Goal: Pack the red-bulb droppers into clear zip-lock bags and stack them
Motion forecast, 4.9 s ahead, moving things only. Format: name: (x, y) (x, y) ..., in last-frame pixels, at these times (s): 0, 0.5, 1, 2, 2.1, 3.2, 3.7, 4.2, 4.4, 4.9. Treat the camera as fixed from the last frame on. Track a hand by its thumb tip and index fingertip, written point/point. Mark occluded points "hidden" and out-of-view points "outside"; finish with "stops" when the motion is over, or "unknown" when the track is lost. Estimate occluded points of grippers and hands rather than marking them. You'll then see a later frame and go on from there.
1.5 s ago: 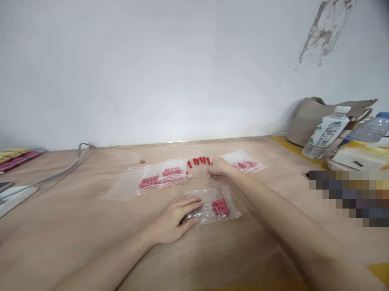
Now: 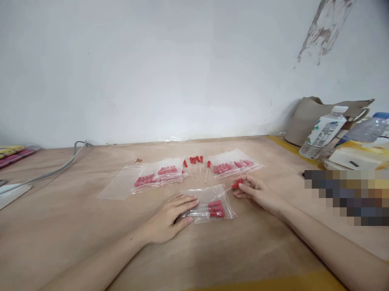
red-bulb dropper: (229, 189) (220, 197) (217, 198) (206, 197) (206, 201) stops
red-bulb dropper: (207, 170) (207, 170) (207, 170) (207, 170) (207, 170) (207, 170) (223, 163) (232, 181) (235, 184) (221, 192)
right hand: (238, 185)/(237, 183) (230, 197)/(224, 194) (225, 195)/(229, 198) (220, 195)/(216, 197) (222, 195)/(217, 197) (205, 165)/(205, 164) (224, 155)/(222, 148) (233, 177)/(240, 173) (235, 179)/(242, 175) (231, 192)/(235, 188)

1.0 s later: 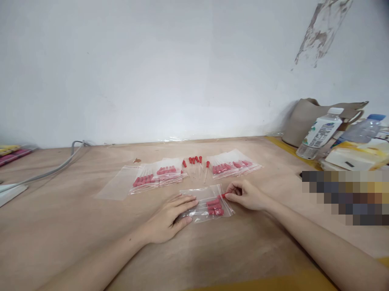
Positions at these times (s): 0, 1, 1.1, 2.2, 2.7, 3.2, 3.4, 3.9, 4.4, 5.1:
red-bulb dropper: (216, 198) (204, 197) (205, 201) (205, 201) (205, 201) (205, 201) (205, 201) (205, 201) hidden hidden
red-bulb dropper: (207, 170) (207, 170) (207, 170) (206, 170) (221, 163) (231, 182) (234, 184) (220, 192) (215, 195) (215, 196)
right hand: (224, 195)/(228, 198) (219, 195)/(215, 197) (220, 195)/(216, 197) (204, 165)/(204, 165) (223, 155)/(221, 148) (232, 177)/(239, 173) (234, 179)/(240, 175) (229, 192)/(233, 188) (223, 195)/(226, 191) (223, 198)/(227, 192)

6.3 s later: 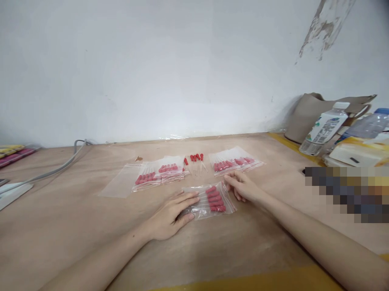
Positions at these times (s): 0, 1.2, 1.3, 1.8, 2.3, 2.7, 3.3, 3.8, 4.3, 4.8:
clear zip-lock bag: (208, 200) (220, 159) stops
clear zip-lock bag: (122, 181) (117, 181) (119, 180) (125, 176) (192, 189) (205, 213) (206, 206) (207, 205) stops
red-bulb dropper: hidden hidden hidden hidden hidden (202, 159) (243, 171) (241, 182) (227, 202) (224, 205)
left hand: (193, 215)/(202, 199) (133, 176)/(132, 170) (130, 178)/(126, 173) (126, 178)/(123, 177) (175, 195)/(183, 187) (194, 224)/(204, 211) (193, 215)/(203, 206) (193, 219)/(203, 205) (194, 220)/(203, 200) (195, 221)/(203, 202)
right hand: (222, 180)/(225, 181) (223, 154)/(225, 160) (220, 159)/(225, 163) (214, 171)/(213, 165) (219, 166)/(217, 165) (202, 156)/(205, 152) (242, 161)/(246, 156) (241, 175)/(246, 171) (240, 206)/(243, 196) (235, 206)/(237, 198)

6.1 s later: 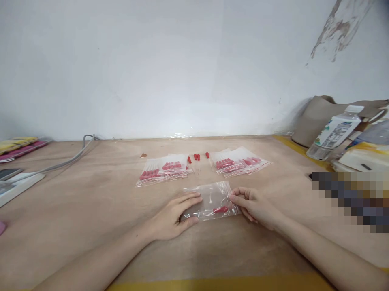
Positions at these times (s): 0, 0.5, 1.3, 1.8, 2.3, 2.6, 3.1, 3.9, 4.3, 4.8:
red-bulb dropper: (208, 160) (208, 160) (248, 176) (233, 192) (221, 200) (219, 200) (215, 203) (214, 201) (213, 205) (213, 205)
left hand: (197, 219)/(206, 200) (196, 216)/(204, 202) (194, 209)/(204, 204) (194, 212)/(203, 199) stops
right hand: (228, 195)/(232, 201) (221, 169)/(222, 173) (245, 168)/(249, 157) (241, 184)/(243, 183) (232, 197)/(230, 197) (232, 197)/(231, 198) (226, 200)/(226, 200) (230, 199)/(222, 201) (233, 202)/(222, 199) (226, 194)/(230, 199)

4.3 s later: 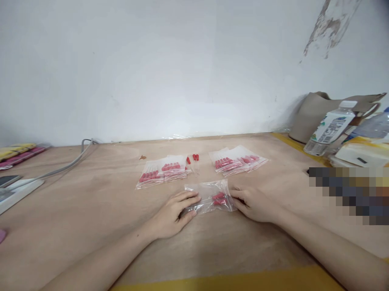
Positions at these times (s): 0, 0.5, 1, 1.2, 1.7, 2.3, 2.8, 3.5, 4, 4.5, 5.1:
red-bulb dropper: hidden hidden (197, 162) (197, 162) (202, 158) (237, 183) (224, 197) (213, 201) stops
red-bulb dropper: hidden hidden hidden hidden hidden (189, 163) (189, 163) (189, 163) (191, 163) (218, 158) (242, 179)
right hand: (233, 200)/(221, 198) (226, 192)/(229, 198) (233, 183)/(235, 183) (219, 168)/(220, 170) (202, 162)/(204, 151) (242, 177)/(247, 172) (237, 197)/(232, 194) (227, 171)/(226, 172) (188, 167)/(190, 164) (216, 161)/(219, 147) (244, 172)/(249, 171)

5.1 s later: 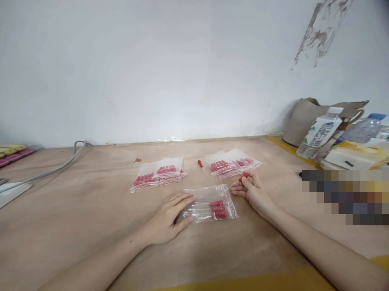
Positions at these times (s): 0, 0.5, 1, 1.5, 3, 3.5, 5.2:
red-bulb dropper: (236, 183) (225, 195) (206, 199) (206, 199) (206, 199) (206, 199) hidden
red-bulb dropper: (203, 168) (203, 168) (203, 168) hidden (224, 193) (210, 195) hidden
right hand: (239, 175)/(244, 174) (230, 198)/(227, 196) (228, 187)/(226, 191) (197, 168)/(197, 160) (233, 191)/(238, 189) (219, 192)/(224, 193) unknown

